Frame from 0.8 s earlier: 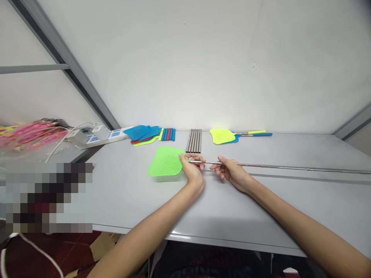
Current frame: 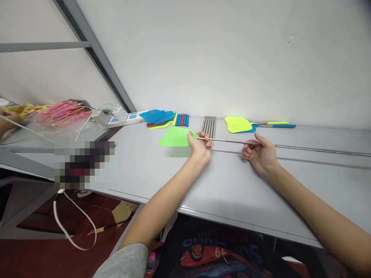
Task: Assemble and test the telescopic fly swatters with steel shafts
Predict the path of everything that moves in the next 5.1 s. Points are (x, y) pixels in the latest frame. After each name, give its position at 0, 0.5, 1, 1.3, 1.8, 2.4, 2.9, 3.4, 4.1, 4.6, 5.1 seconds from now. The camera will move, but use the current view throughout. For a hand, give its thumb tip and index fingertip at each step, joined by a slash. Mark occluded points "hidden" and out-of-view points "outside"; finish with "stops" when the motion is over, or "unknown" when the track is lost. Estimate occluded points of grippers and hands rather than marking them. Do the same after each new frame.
green fly swatter with telescopic steel shaft: (265, 145) (267, 148) (273, 149) (274, 151) (276, 152) (277, 152) (277, 153) (277, 152) (278, 152) (279, 153) (278, 156)
left hand: (191, 131)/(202, 135) (185, 136)/(192, 136) (191, 135)/(192, 137) (190, 135)/(190, 140) (190, 135)/(190, 141) (192, 137)/(191, 142) (192, 137)/(192, 143) (194, 137)/(193, 144) (197, 139)/(197, 145) (198, 140)/(198, 146) (200, 140)/(200, 143)
right hand: (256, 133)/(251, 146) (246, 139)/(248, 152) (244, 142)/(241, 155) (241, 143)/(237, 156) (238, 144)/(233, 154) (237, 145)/(233, 156) (236, 145)/(232, 156) (236, 145)/(231, 157) (236, 145)/(231, 157) (235, 145)/(231, 158) (234, 146)/(228, 159)

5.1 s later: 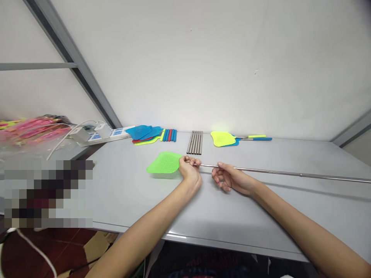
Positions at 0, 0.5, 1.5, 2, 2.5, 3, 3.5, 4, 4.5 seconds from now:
green fly swatter with telescopic steel shaft: (259, 171) (261, 171) (262, 171) (262, 170) (264, 168) (263, 168) (258, 166) (247, 175) (236, 170)
left hand: (187, 157)/(187, 160) (189, 159)/(190, 159) (192, 161)/(195, 160) (194, 163)/(197, 161) (197, 163)/(200, 164) (201, 158)/(207, 161) (202, 158)/(205, 161) (226, 173)/(231, 189) (196, 175)/(190, 178)
right hand: (219, 163)/(214, 176) (219, 163)/(213, 177) (218, 164)/(213, 178) (218, 164)/(212, 178) (218, 163)/(211, 177) (218, 162)/(210, 185) (234, 155)/(227, 161) (215, 174)/(221, 182) (213, 173)/(212, 181)

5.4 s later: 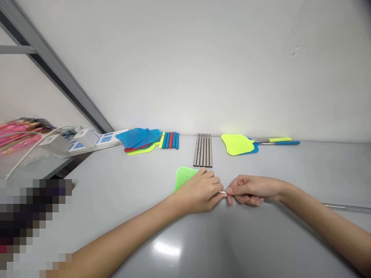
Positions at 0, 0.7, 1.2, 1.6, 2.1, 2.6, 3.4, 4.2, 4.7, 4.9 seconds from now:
green fly swatter with telescopic steel shaft: (275, 199) (279, 192) (277, 200) (278, 203) (280, 203) (276, 191) (277, 194) (282, 193) (280, 187) (281, 186)
left hand: (225, 197)/(215, 198) (225, 193)/(214, 195) (225, 198)/(214, 201) (226, 201)/(213, 202) (226, 200)/(213, 201) (214, 188)/(203, 193) (219, 195)/(219, 189) (217, 190)/(208, 192) (212, 185)/(201, 189) (212, 185)/(201, 191)
right hand: (230, 192)/(232, 206) (242, 193)/(246, 200) (235, 197)/(245, 206) (231, 198)/(243, 209) (235, 199)/(238, 209) (248, 189)/(255, 198) (244, 190)/(253, 201) (246, 187)/(248, 197) (253, 183)/(258, 192) (250, 184)/(257, 193)

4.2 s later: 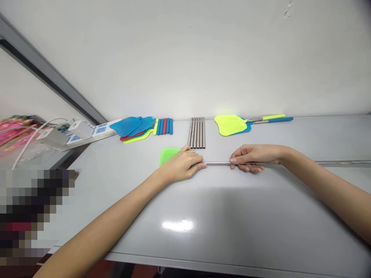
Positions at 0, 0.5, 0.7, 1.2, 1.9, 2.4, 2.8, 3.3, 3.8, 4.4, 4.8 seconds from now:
green fly swatter with telescopic steel shaft: (265, 163) (264, 158) (265, 158) (269, 161) (268, 164) (265, 158) (261, 151) (260, 152) (258, 156) (264, 158) (263, 161)
left hand: (207, 166)/(200, 170) (203, 162)/(194, 167) (202, 163)/(194, 169) (203, 164)/(193, 170) (207, 168)/(197, 173) (205, 163)/(196, 168) (201, 159)/(194, 165) (195, 159)/(188, 165) stops
right hand: (234, 162)/(236, 171) (240, 158)/(245, 166) (238, 159)/(245, 167) (239, 161)/(246, 168) (237, 163)/(245, 172) (243, 159)/(246, 166) (252, 152)/(258, 157) (245, 153)/(257, 159) (240, 156)/(253, 163) (239, 162)/(245, 167) (235, 162)/(244, 168)

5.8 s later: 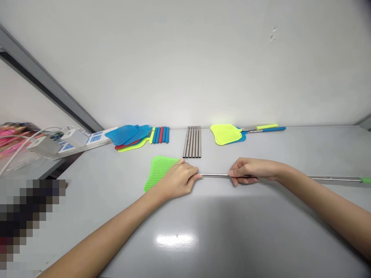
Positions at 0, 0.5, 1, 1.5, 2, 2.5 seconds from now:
green fly swatter with telescopic steel shaft: (257, 177) (255, 167) (250, 165) (250, 175) (251, 170) (248, 180)
left hand: (200, 175)/(192, 181) (196, 169)/(189, 175) (195, 170)/(188, 177) (196, 173)/(188, 179) (199, 173)/(190, 179) (199, 177)/(191, 184)
right hand: (230, 176)/(238, 187) (238, 169)/(241, 175) (237, 165)/(247, 173) (239, 175)/(250, 173) (234, 174)/(240, 180) (233, 180)/(247, 186)

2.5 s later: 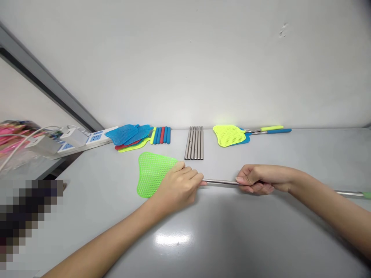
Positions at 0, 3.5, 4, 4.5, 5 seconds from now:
green fly swatter with telescopic steel shaft: (254, 185) (272, 186) (268, 182) (263, 184) (265, 180)
left hand: (202, 181)/(194, 188) (192, 171)/(197, 139) (210, 178)/(199, 183) (210, 186)/(201, 190) (212, 182)/(202, 186)
right hand: (238, 184)/(252, 191) (228, 174)/(230, 188) (230, 180)/(230, 189) (227, 183)/(236, 194) (225, 178)/(231, 191)

